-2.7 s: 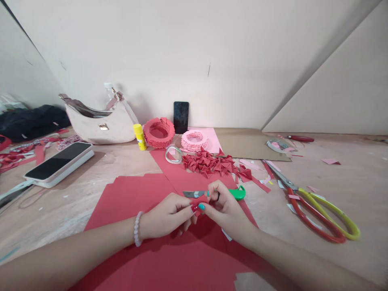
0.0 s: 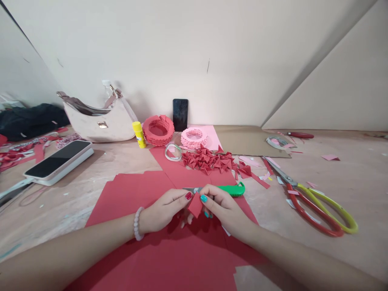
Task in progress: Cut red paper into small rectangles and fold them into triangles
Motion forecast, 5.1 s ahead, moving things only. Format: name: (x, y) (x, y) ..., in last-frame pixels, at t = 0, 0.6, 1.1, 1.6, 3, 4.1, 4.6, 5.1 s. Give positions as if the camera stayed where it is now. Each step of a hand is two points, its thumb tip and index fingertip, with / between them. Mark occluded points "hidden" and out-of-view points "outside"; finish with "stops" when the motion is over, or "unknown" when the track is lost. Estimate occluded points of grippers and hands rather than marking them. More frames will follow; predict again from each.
small folded red paper piece: (195, 205) (196, 206) (196, 207) (197, 211) (198, 212) (198, 217) (200, 221) (201, 221)
left hand: (193, 194)/(193, 213) (195, 197)/(189, 212) (195, 197)/(192, 212) (191, 208)/(196, 212) (195, 202)/(192, 216) (191, 211)/(187, 219) (188, 214)/(185, 228) (190, 217)/(185, 225)
right hand: (201, 195)/(204, 204) (201, 197)/(204, 204) (201, 195)/(203, 204) (199, 198)/(202, 208) (206, 204)/(201, 207) (201, 204)/(198, 202) (202, 202)/(198, 203) (198, 205)/(194, 198)

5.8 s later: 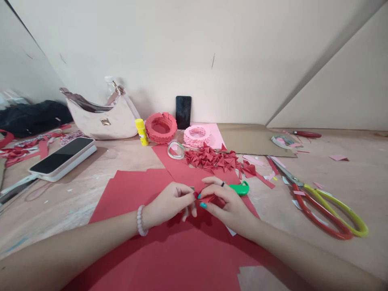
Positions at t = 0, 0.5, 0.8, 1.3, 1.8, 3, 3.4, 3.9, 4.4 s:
small folded red paper piece: (204, 199) (206, 198) (207, 198) (208, 200) (207, 198) (200, 199) (199, 207) (198, 207) (205, 206)
left hand: (197, 198)/(195, 209) (198, 207)/(204, 217) (195, 211)/(199, 218) (196, 211)/(199, 218) (194, 209)/(198, 215) (196, 197)/(188, 209) (203, 199)/(204, 218) (202, 198)/(200, 215) (201, 201)/(200, 219)
right hand: (206, 202)/(201, 202) (205, 198)/(204, 197) (206, 200)/(205, 200) (205, 202)/(205, 202) (203, 201)/(201, 189) (207, 196)/(199, 202) (203, 198)/(209, 221) (201, 201)/(200, 218) (199, 209)/(201, 221)

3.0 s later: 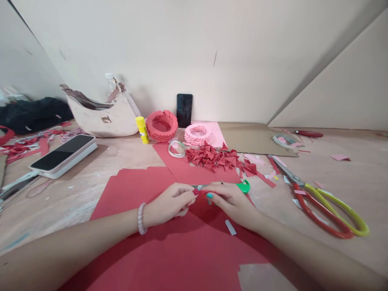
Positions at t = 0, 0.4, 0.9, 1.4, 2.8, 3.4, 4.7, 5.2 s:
small folded red paper piece: (201, 197) (200, 205) (200, 205) (206, 204) (198, 215) (200, 217) (202, 203) (200, 206)
left hand: (197, 195)/(189, 207) (204, 198)/(205, 216) (203, 196)/(201, 213) (203, 199)/(201, 217) (202, 202)/(196, 215) (203, 205)/(197, 218) (204, 207)/(208, 205) (202, 197)/(204, 201)
right hand: (208, 194)/(200, 200) (204, 196)/(210, 219) (202, 199)/(201, 216) (200, 207)/(202, 219) (201, 204)/(208, 226) (204, 206)/(211, 230) (205, 193)/(212, 204) (203, 193)/(212, 205)

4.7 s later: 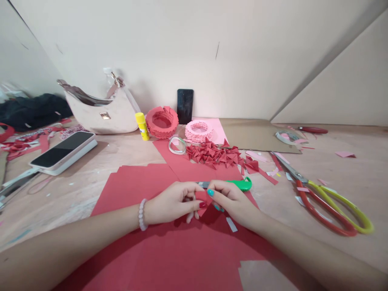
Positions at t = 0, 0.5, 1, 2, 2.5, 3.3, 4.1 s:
left hand: (205, 204)/(209, 202) (203, 194)/(205, 198) (201, 194)/(205, 188) (200, 194)/(204, 188) (198, 198)/(206, 191) (199, 192)/(204, 185) (201, 200)/(208, 188)
right hand: (207, 190)/(214, 201) (204, 190)/(213, 202) (209, 193)/(210, 201) (208, 196)/(210, 203) (213, 201)/(213, 206) (208, 193)/(205, 195) (207, 195)/(207, 195)

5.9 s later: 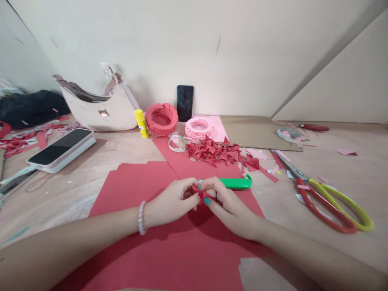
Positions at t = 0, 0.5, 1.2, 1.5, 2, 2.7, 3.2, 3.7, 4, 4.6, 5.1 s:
small folded red paper piece: (202, 195) (202, 189) (202, 193) (202, 193) (202, 194) (201, 195) (201, 189) (200, 187) (201, 188) (199, 189) (201, 192)
left hand: (200, 197)/(203, 196) (199, 190)/(201, 192) (196, 198)/(201, 198) (196, 197)/(201, 197) (196, 198)/(201, 198) (195, 199)/(202, 199) (196, 192)/(199, 193) (198, 189)/(198, 192) (199, 187)/(199, 190) (202, 188)/(197, 192) (201, 188)/(201, 196)
right hand: (208, 200)/(202, 195) (211, 186)/(207, 182) (207, 191)/(205, 188) (207, 189)/(205, 188) (208, 192)/(207, 191) (207, 192)/(207, 190) (209, 184)/(206, 183) (211, 187)/(206, 187) (214, 187)/(207, 190) (212, 196)/(203, 199) (210, 193)/(205, 194)

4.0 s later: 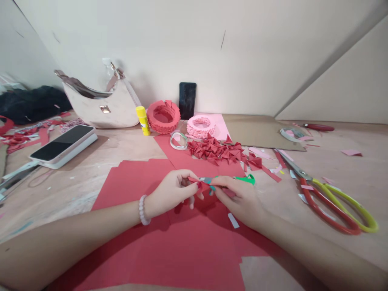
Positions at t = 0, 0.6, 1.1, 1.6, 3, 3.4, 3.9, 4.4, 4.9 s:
small folded red paper piece: (203, 186) (201, 187) (204, 190) (201, 197) (205, 188) (204, 186) (205, 186) stops
left hand: (201, 185)/(201, 187) (204, 186)/(199, 190) (203, 186)/(204, 194) (194, 200)/(197, 207) (198, 190)/(204, 188) (198, 185)/(202, 186) (200, 189)/(205, 189) (202, 188)/(203, 191) (201, 185)/(203, 185)
right hand: (217, 186)/(209, 188) (214, 194)/(205, 197) (212, 192)/(207, 192) (208, 197)/(202, 198) (214, 193)/(209, 193) (213, 189)/(207, 186) (218, 186)/(203, 183) (214, 185)/(205, 182) (221, 174)/(215, 171)

